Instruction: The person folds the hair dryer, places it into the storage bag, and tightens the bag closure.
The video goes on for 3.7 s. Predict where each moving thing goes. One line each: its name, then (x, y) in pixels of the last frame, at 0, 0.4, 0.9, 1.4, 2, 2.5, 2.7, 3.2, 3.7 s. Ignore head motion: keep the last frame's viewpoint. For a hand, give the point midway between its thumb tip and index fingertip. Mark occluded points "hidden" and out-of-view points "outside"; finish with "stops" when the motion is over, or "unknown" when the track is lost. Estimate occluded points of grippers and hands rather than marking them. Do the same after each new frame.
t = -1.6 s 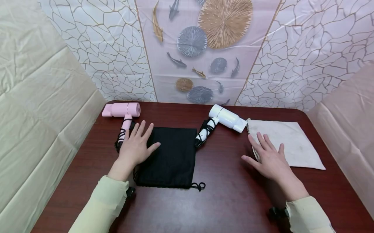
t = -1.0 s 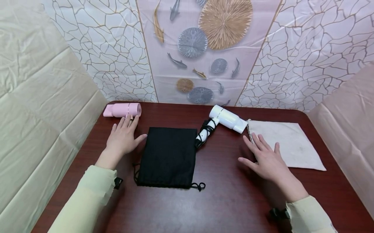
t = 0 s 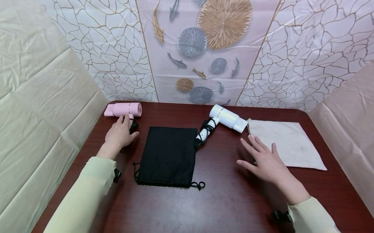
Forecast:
pink hair dryer: (128, 115) (128, 115) (129, 115) (128, 115) (129, 117) (131, 120) (131, 122) (132, 128) (130, 131)
left hand: (137, 123) (136, 124) (134, 125) (130, 127) (128, 129) (128, 131) (126, 135) (122, 140) (117, 142)
right hand: (242, 150) (242, 151) (242, 152) (242, 153) (242, 154) (243, 155) (243, 158) (241, 161) unknown

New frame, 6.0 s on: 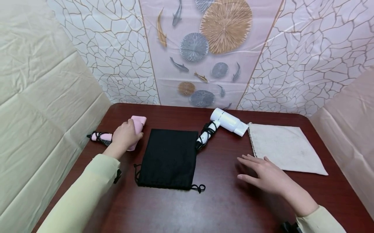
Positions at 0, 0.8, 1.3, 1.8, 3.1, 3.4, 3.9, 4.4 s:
pink hair dryer: (130, 136) (131, 135) (135, 137) (142, 137) (177, 154) (182, 157) (186, 155) (186, 153)
left hand: (140, 127) (143, 133) (149, 137) (157, 140) (189, 162) (193, 164) (195, 163) (195, 159)
right hand: (240, 166) (239, 166) (239, 166) (238, 165) (213, 135) (203, 133) (195, 133) (195, 131)

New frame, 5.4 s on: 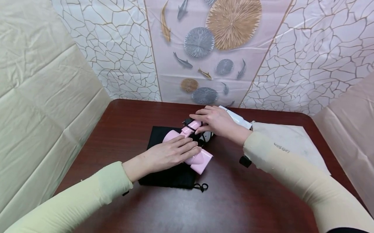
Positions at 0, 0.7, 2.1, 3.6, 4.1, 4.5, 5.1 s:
pink hair dryer: (186, 146) (190, 141) (195, 147) (197, 143) (204, 148) (209, 153) (216, 160)
left hand: (195, 151) (199, 144) (200, 153) (202, 146) (209, 151) (214, 155) (222, 161)
right hand: (197, 124) (200, 123) (207, 134) (208, 134) (224, 137) (231, 142) (235, 144)

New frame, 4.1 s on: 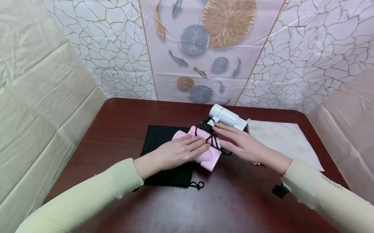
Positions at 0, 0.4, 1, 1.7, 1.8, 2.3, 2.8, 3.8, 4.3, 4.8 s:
pink hair dryer: (200, 146) (205, 151) (212, 158) (216, 161) (217, 162) (223, 166) (223, 163) stops
left hand: (205, 149) (210, 153) (218, 160) (224, 161) (226, 161) (232, 165) (229, 167) (179, 161) (170, 176) (169, 178)
right hand: (220, 135) (227, 140) (231, 142) (234, 143) (234, 142) (238, 145) (240, 153) (230, 167) (229, 168) (226, 167)

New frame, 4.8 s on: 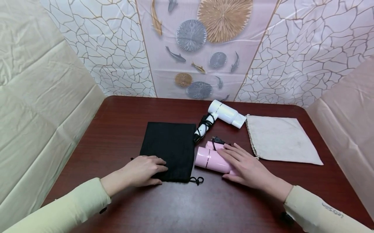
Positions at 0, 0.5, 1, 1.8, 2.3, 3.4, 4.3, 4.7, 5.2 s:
pink hair dryer: (220, 158) (220, 159) (221, 158) (225, 155) (223, 153) (216, 155) (194, 161) (194, 152) (191, 148)
black drawstring bag: (168, 151) (167, 151) (168, 151) (169, 149) (159, 146) (157, 136) (161, 137) (159, 136) (158, 133)
left hand: (168, 174) (168, 172) (170, 165) (168, 147) (152, 130) (167, 122) (179, 140) stops
right hand: (224, 163) (222, 162) (221, 162) (226, 159) (225, 156) (220, 158) (197, 166) (197, 158) (194, 153)

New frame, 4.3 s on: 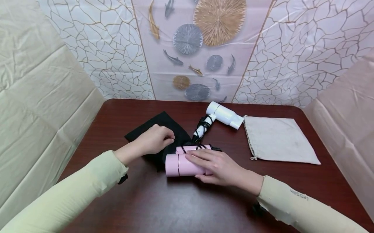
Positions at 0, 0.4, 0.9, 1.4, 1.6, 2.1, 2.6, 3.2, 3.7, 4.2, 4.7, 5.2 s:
pink hair dryer: (192, 162) (192, 153) (189, 148) (187, 144) (188, 142) (187, 142) (182, 150) (182, 155) stops
black drawstring bag: (159, 138) (157, 137) (156, 134) (155, 131) (155, 130) (153, 136) stops
right hand: (195, 166) (195, 158) (192, 154) (190, 149) (189, 148) (184, 148) (178, 155) (178, 161) (190, 163) (190, 162) (187, 162) (186, 161)

